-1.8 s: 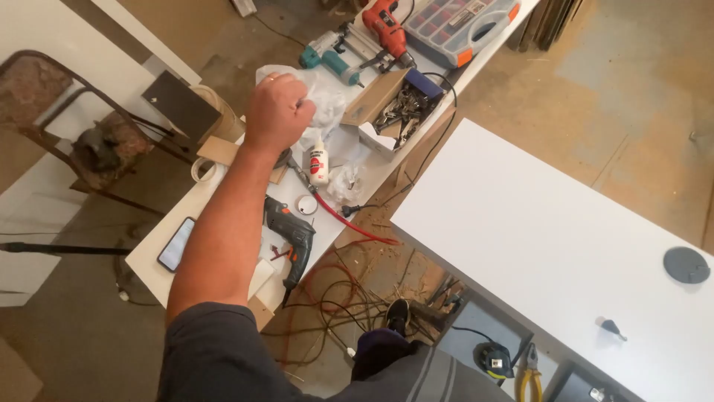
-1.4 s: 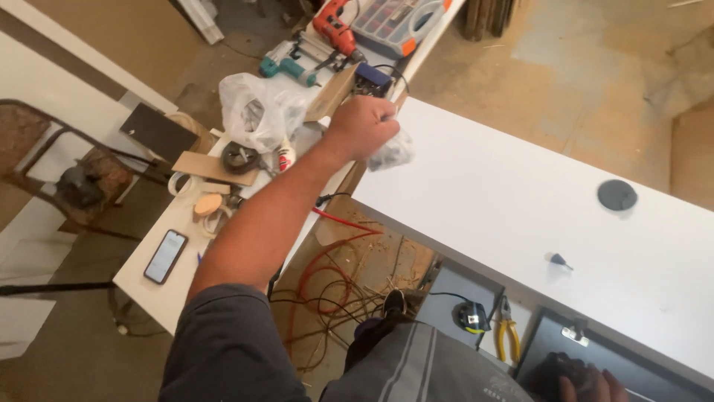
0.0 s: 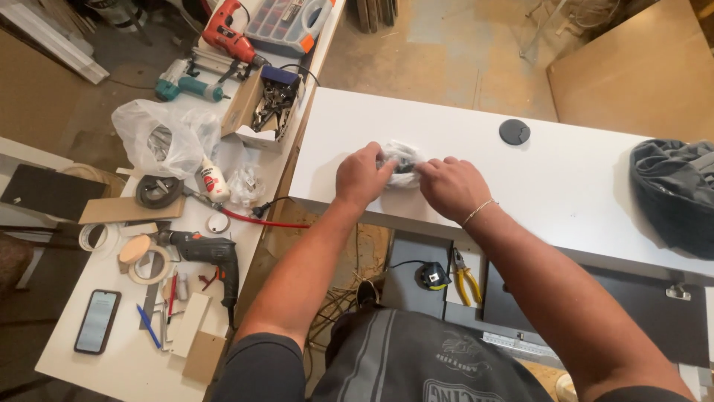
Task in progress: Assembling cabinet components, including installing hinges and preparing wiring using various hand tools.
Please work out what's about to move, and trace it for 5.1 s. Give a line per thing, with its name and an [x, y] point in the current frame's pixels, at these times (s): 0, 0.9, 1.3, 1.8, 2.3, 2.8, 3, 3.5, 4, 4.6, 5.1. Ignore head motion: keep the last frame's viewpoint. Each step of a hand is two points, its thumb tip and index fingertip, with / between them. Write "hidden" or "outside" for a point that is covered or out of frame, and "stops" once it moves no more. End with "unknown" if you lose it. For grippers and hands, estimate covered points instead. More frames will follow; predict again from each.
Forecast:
long silver screw: hidden hidden hidden hidden [392, 162] [400, 170] [425, 182] [497, 221] [518, 223] stops
long silver screw: hidden hidden hidden [413, 160] [427, 159] [488, 203] [540, 217] [561, 231] [572, 236] [560, 234] [521, 221]
long silver screw: hidden hidden hidden hidden [427, 158] [487, 200] [538, 216] [558, 229] [557, 212] stops
left hand: [393, 165]/[381, 161] [380, 169]/[372, 170] [386, 168]/[384, 159] [388, 159]/[389, 159] [382, 161]/[383, 161] [391, 170]/[389, 170] [415, 185]/[412, 184] [491, 225]/[483, 229] [511, 232]/[507, 237] [516, 240]/[520, 212] [511, 235]/[517, 212]
right hand: [426, 182]/[421, 174] [404, 164]/[403, 159] [403, 157]/[405, 158] [415, 154]/[416, 155] [438, 150]/[437, 154] [504, 198]/[503, 200] [556, 211]/[553, 215] [576, 223]/[577, 228] [579, 239]/[579, 238] [565, 241]/[574, 243] [524, 229]/[531, 235]

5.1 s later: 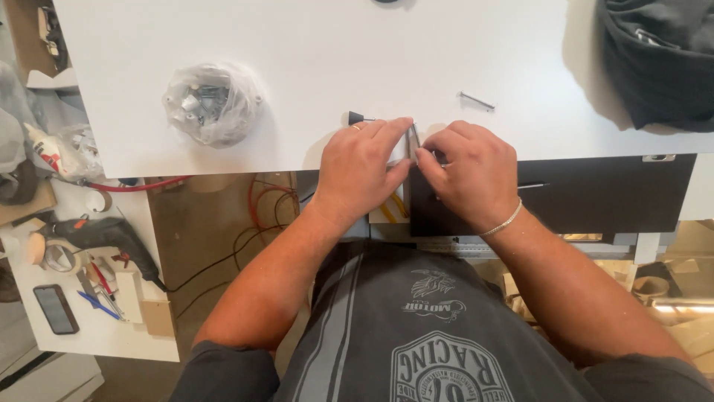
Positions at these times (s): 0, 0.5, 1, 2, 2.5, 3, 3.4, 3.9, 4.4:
left hand: [403, 162]/[407, 126] [408, 160]/[407, 118] [408, 158]/[408, 118] [407, 158]/[406, 121] [408, 156]/[406, 119] [410, 161]/[401, 121] [405, 171]/[387, 165] stops
right hand: [421, 149]/[433, 153] [441, 155]/[432, 149] [437, 149]/[425, 147] [440, 157]/[425, 155] [441, 157]/[425, 152] [440, 162]/[430, 158] [438, 165]/[442, 166] [438, 162]/[443, 164] [438, 158]/[444, 163]

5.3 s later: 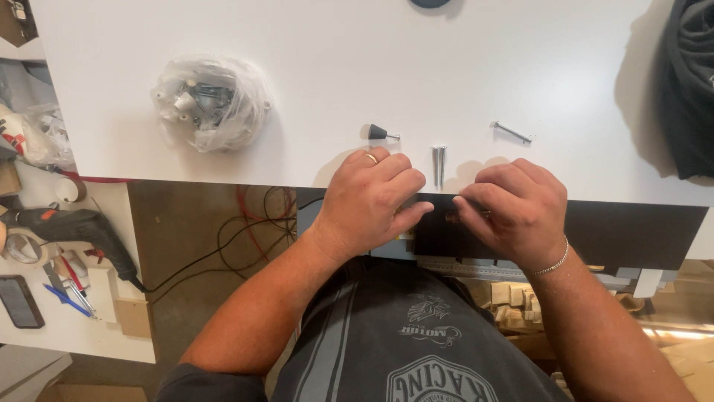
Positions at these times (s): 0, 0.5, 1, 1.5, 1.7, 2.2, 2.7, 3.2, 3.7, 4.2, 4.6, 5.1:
long silver screw: [512, 133] [512, 133] [512, 133] [512, 133] [512, 133] [470, 172] [432, 218] [431, 174] [432, 168] stops
small black conical knob with screw: [378, 133] [379, 129] [414, 130] [414, 130] [414, 130] [414, 130] [414, 130] [380, 143] [390, 114] stops
left hand: [426, 203]/[411, 191] [417, 154]/[430, 158] [406, 172]/[399, 181] [401, 182]/[392, 188] [401, 181]/[392, 185] [442, 230]/[416, 179] [434, 243]/[427, 215] [428, 193]/[425, 159] [425, 189]/[425, 152] stops
right hand: [462, 191]/[469, 198] [461, 192]/[468, 195] [469, 203]/[493, 220] [465, 199]/[487, 214] [507, 152]/[522, 144] [479, 182]/[481, 187] [442, 219]/[436, 226] [483, 191]/[487, 184] [483, 186]/[486, 186] [486, 184]/[488, 185] [493, 182]/[493, 188] [493, 181]/[493, 188]

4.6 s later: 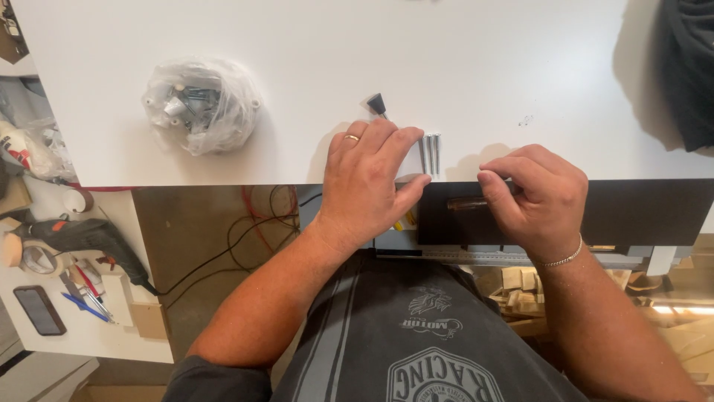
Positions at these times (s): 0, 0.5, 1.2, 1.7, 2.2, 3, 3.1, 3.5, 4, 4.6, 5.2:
long silver screw: [423, 155] [422, 155] [423, 155] [422, 154] [421, 153] [421, 153] [421, 153] [422, 153] [424, 163] [416, 171] [356, 267]
yellow-handled pliers: [405, 221] [405, 221] [405, 221] [405, 221] [405, 221] [405, 221] [405, 221] [405, 221] [405, 221] [405, 221] [389, 202]
left hand: [423, 177]/[415, 140] [420, 175]/[415, 141] [426, 180]/[416, 134] [426, 179]/[414, 133] [423, 175]/[415, 136] [424, 175]/[415, 133] [424, 176]/[413, 134] [426, 177]/[415, 132] [393, 148]/[417, 150] [392, 164]/[396, 167] [346, 288]/[350, 271]
right hand: [486, 167]/[486, 173] [485, 167]/[486, 173] [486, 169]/[486, 175] [485, 174]/[486, 176] [483, 175]/[485, 175] [483, 174]/[483, 175] [482, 174]/[483, 175] [485, 173]/[487, 174] [523, 182]/[516, 193] [511, 267]/[504, 270] [388, 205]/[394, 168]

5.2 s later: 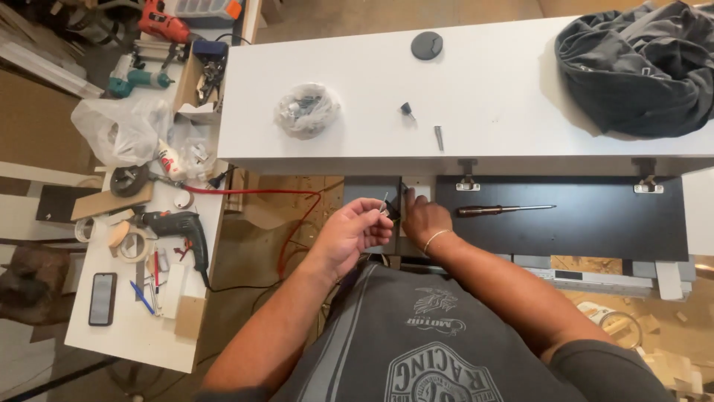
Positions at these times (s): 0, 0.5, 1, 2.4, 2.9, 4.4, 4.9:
long silver screw: [385, 201] [352, 233] [360, 243] [359, 245] [361, 244] [377, 250] [380, 268]
yellow-handled pliers: [411, 203] [407, 210] [372, 263] [363, 263] [363, 263] [374, 267] [369, 271]
left hand: [377, 213]/[381, 207] [342, 243]/[344, 237] [348, 248]/[352, 245] [349, 257]/[349, 252] [350, 257]/[352, 254] [350, 256]/[358, 253] [357, 271]/[353, 272]
right hand: [410, 220]/[415, 192] [396, 225]/[415, 217] [369, 276]/[368, 287] [364, 275]/[363, 267] [362, 276]/[363, 270] [368, 272]/[375, 264] [372, 277]/[379, 243]

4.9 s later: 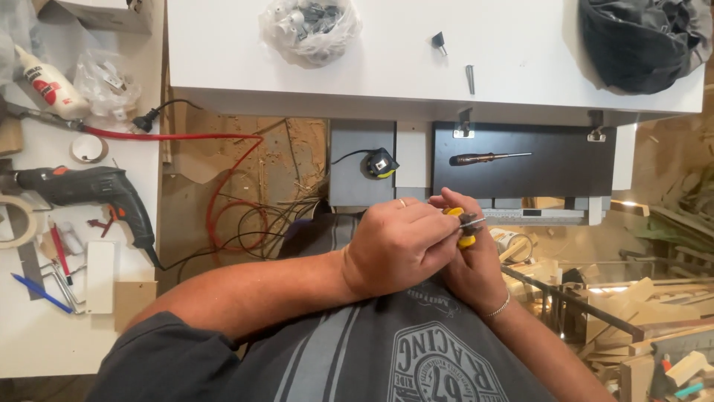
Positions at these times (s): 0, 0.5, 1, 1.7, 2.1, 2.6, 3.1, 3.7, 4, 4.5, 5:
long silver screw: [472, 222] [469, 224] [467, 220] [492, 213] [597, 225] hidden hidden hidden hidden hidden outside
yellow-handled pliers: [464, 227] [461, 227] [462, 226] [490, 226] [584, 239] [678, 274] [673, 274] [702, 293] [668, 289] [708, 294] outside
left hand: [460, 229]/[454, 230] [456, 233]/[452, 231] [452, 227]/[450, 226] [483, 215]/[474, 221] [599, 220]/[586, 225] [707, 267]/[693, 264] outside/[704, 270] outside outside outside outside
right hand: [442, 232]/[450, 194] [440, 234]/[450, 188] [444, 231]/[452, 188] [470, 228]/[470, 220] [567, 235]/[559, 236] [666, 268]/[656, 274] [659, 270]/[645, 270] [693, 285]/[676, 283] [653, 283]/[637, 284] [706, 288]/[681, 288] outside

